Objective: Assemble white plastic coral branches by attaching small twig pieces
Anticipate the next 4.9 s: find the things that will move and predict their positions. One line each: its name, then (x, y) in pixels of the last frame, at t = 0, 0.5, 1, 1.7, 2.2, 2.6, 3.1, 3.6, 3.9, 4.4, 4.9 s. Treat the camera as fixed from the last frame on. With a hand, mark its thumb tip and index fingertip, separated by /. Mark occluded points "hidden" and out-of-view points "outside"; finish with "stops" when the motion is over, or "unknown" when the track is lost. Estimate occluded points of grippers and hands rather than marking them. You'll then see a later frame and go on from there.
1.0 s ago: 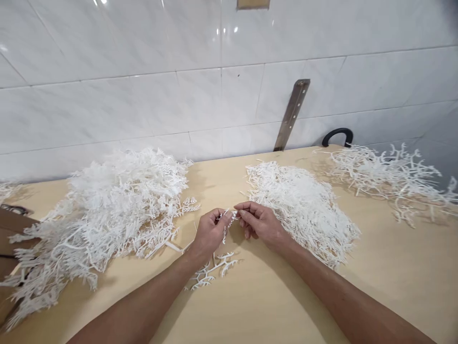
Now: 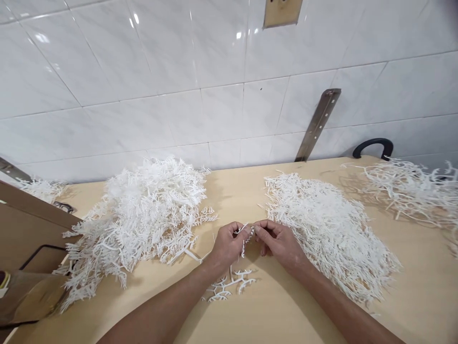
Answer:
small white plastic coral branch: (247, 239) (247, 237) (247, 240) (244, 238) (246, 240) (245, 241) (247, 241) (248, 241) (249, 241) (246, 236) (236, 229)
left hand: (254, 226)/(247, 238) (255, 226)/(250, 238) (256, 227)/(249, 240) (253, 227)/(247, 238) (254, 227)/(248, 238) (255, 227)/(248, 238) (258, 229)/(249, 240) (257, 228)/(248, 239) (257, 228)/(248, 240) (253, 225)/(246, 236) (245, 217)/(238, 226)
right hand: (256, 227)/(253, 233) (257, 226)/(253, 228) (256, 228)/(253, 230) (262, 225)/(263, 227) (256, 228)/(253, 230) (255, 231)/(252, 232) (256, 231)/(252, 233) (254, 231)/(250, 234) (258, 229)/(253, 233) (271, 219)/(270, 221) (300, 206)/(296, 202)

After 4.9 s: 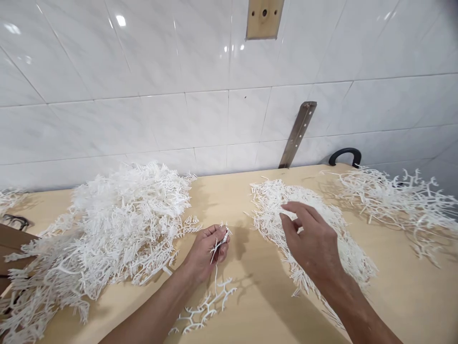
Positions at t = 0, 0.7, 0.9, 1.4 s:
small white plastic coral branch: (220, 243) (231, 251) stops
small white plastic twig piece: (289, 214) (238, 239) stops
left hand: (229, 229)/(223, 239) (241, 234)/(234, 246) stops
right hand: (284, 216)/(280, 211) (239, 238)/(238, 245) stops

